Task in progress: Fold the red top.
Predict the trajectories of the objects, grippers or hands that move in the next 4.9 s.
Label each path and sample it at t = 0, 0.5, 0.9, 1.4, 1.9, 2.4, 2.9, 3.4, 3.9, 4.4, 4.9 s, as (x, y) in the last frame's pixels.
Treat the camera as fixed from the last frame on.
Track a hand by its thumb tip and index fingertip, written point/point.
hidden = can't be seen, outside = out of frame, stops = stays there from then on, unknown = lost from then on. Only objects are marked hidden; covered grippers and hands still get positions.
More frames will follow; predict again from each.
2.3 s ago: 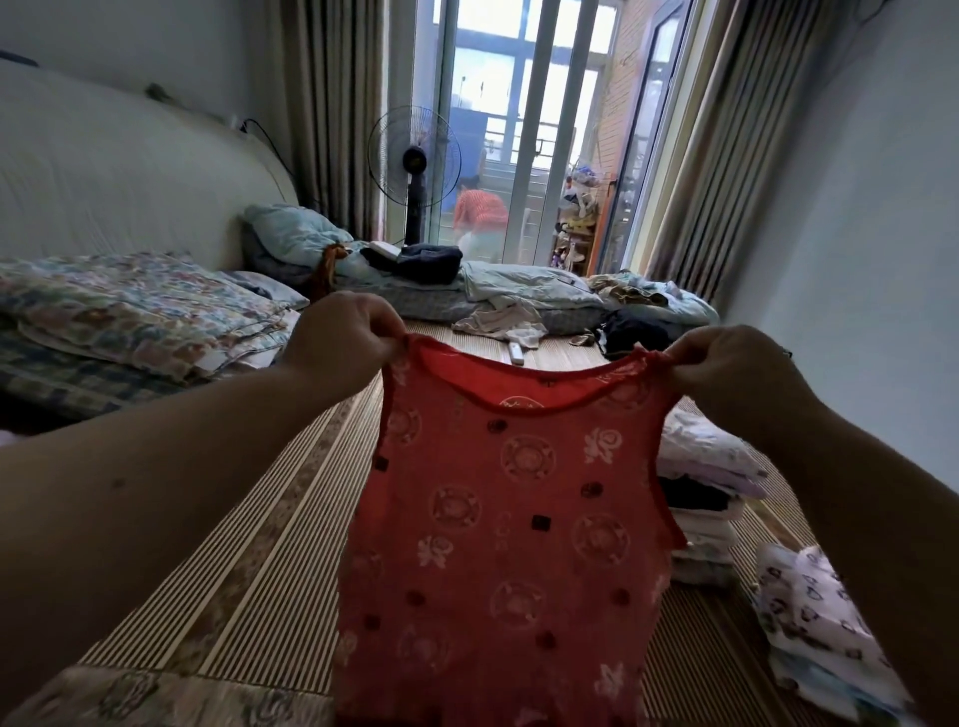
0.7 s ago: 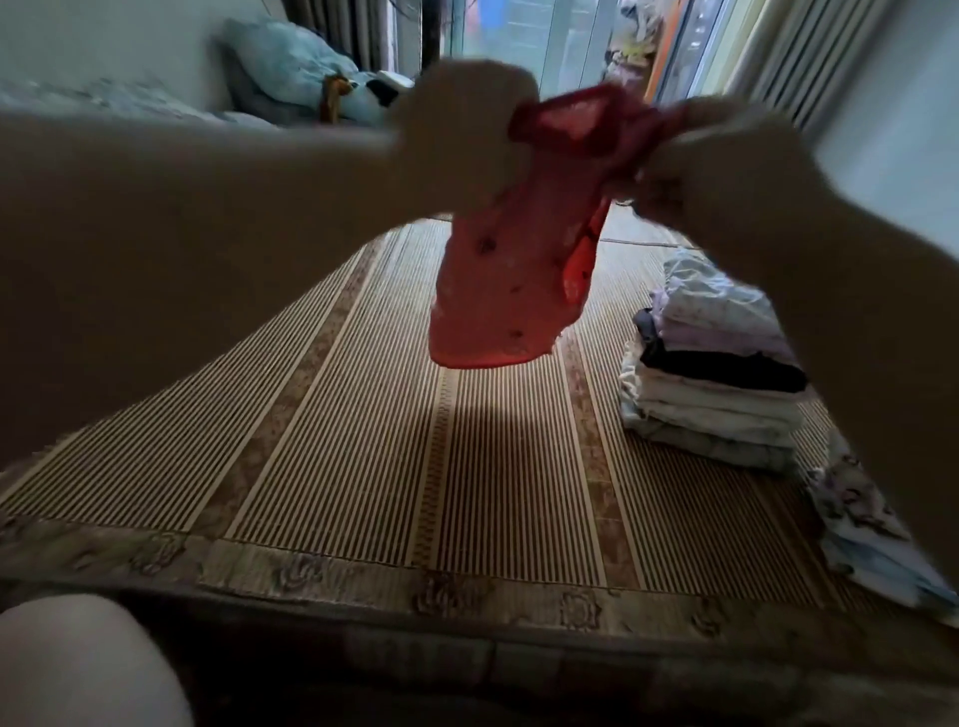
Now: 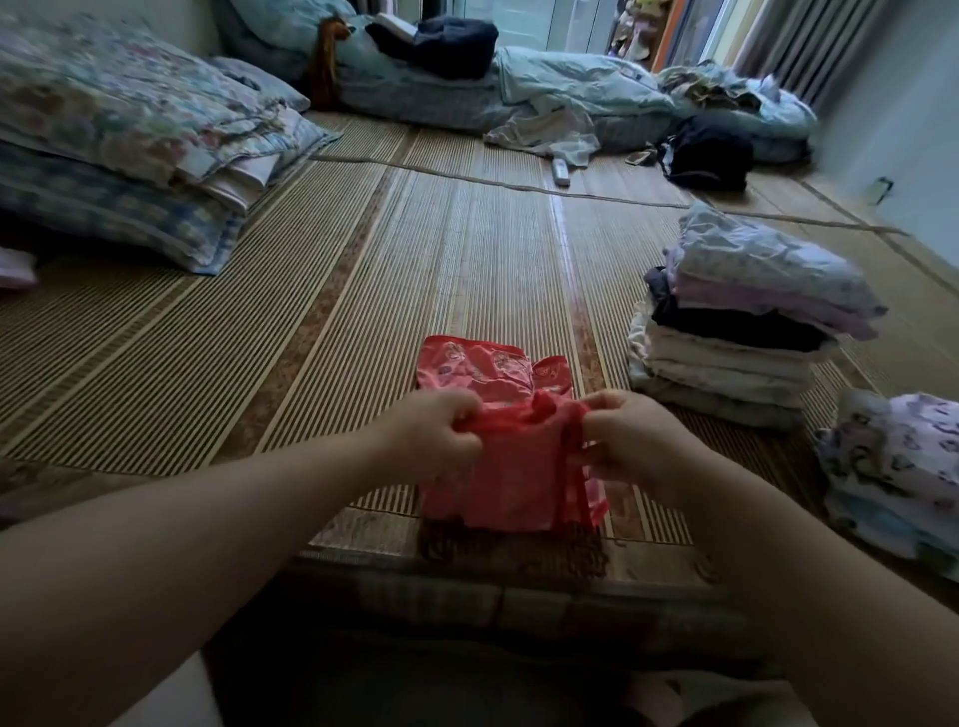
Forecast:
red patterned sleeveless top: (506, 438) (496, 425) (501, 444) (476, 422) (714, 434) outside outside outside (769, 370) (113, 177) outside
small stack of folded printed clothes: (896, 472) (896, 472) (896, 472) (896, 472) (896, 472) (896, 472) (915, 541) (928, 552) (743, 471) (180, 295) (29, 383)
left hand: (477, 445)/(485, 438) (457, 518)/(495, 452) (445, 428)/(461, 439) (451, 408)/(432, 414) (674, 407)/(657, 368) (947, 429)/(904, 424) (942, 450)/(878, 465) (935, 452)/(937, 477) (724, 352)/(716, 371) (53, 164)/(61, 193) outside
right hand: (568, 433)/(562, 425) (534, 487)/(525, 460) (546, 429)/(545, 445) (498, 419)/(522, 423) (752, 459)/(757, 426) outside outside outside (806, 371)/(771, 359) (139, 170)/(149, 193) outside

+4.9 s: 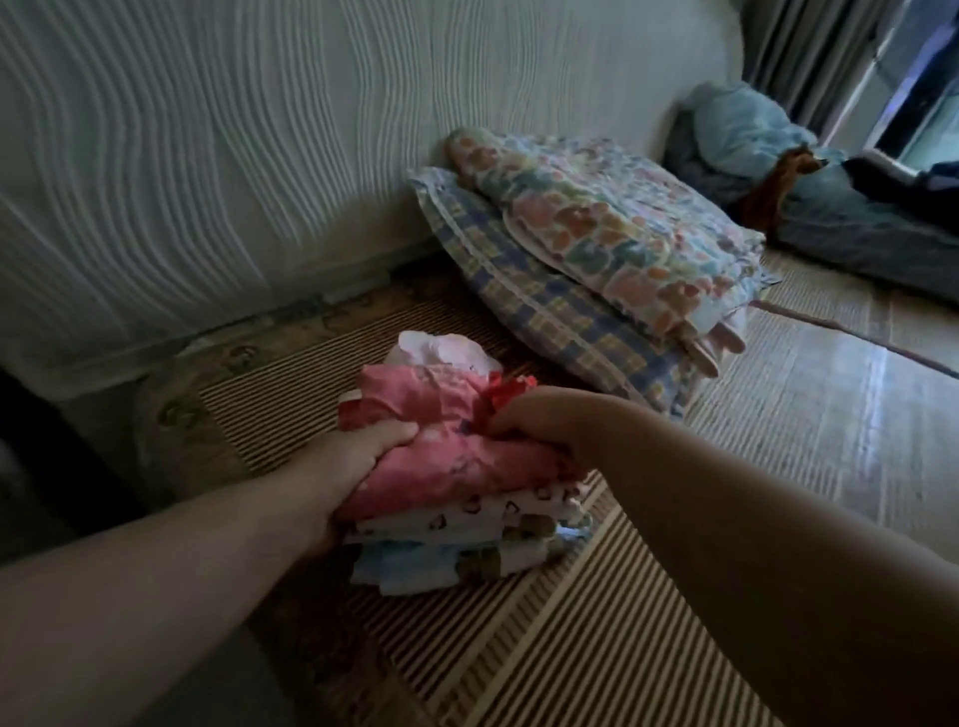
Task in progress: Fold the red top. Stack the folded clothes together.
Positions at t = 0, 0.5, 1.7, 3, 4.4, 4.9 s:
red patterned sleeveless top: (447, 442) (424, 368) hidden hidden hidden (425, 344)
small stack of folded printed clothes: (465, 540) (456, 449) hidden hidden hidden hidden
tall stack of folded clothes with white floral top: hidden hidden hidden hidden (605, 400) (534, 575)
left hand: (425, 431)/(418, 452) (412, 349)/(367, 374) unknown
right hand: (474, 436)/(480, 437) (440, 329)/(487, 293) unknown

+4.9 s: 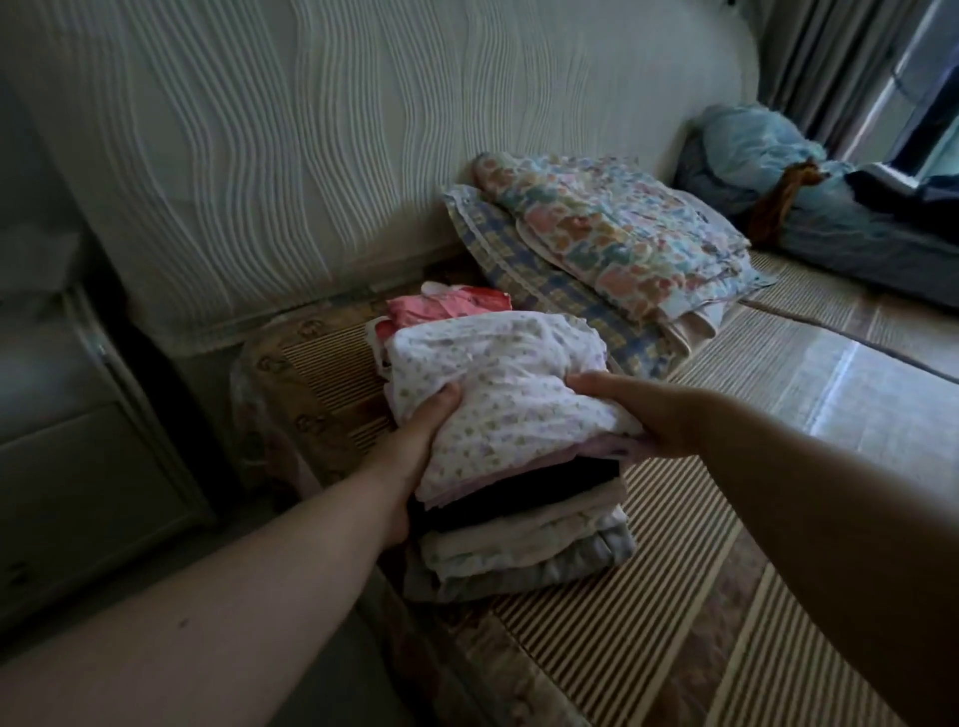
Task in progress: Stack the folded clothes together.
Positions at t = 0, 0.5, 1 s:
tall stack of folded clothes with white floral top: (509, 450) (518, 446) (501, 428)
left hand: (469, 377)/(453, 403) (548, 540)/(536, 364) (498, 513)/(512, 371)
right hand: (553, 386)/(559, 418) (563, 561)/(528, 385) (549, 523)/(520, 391)

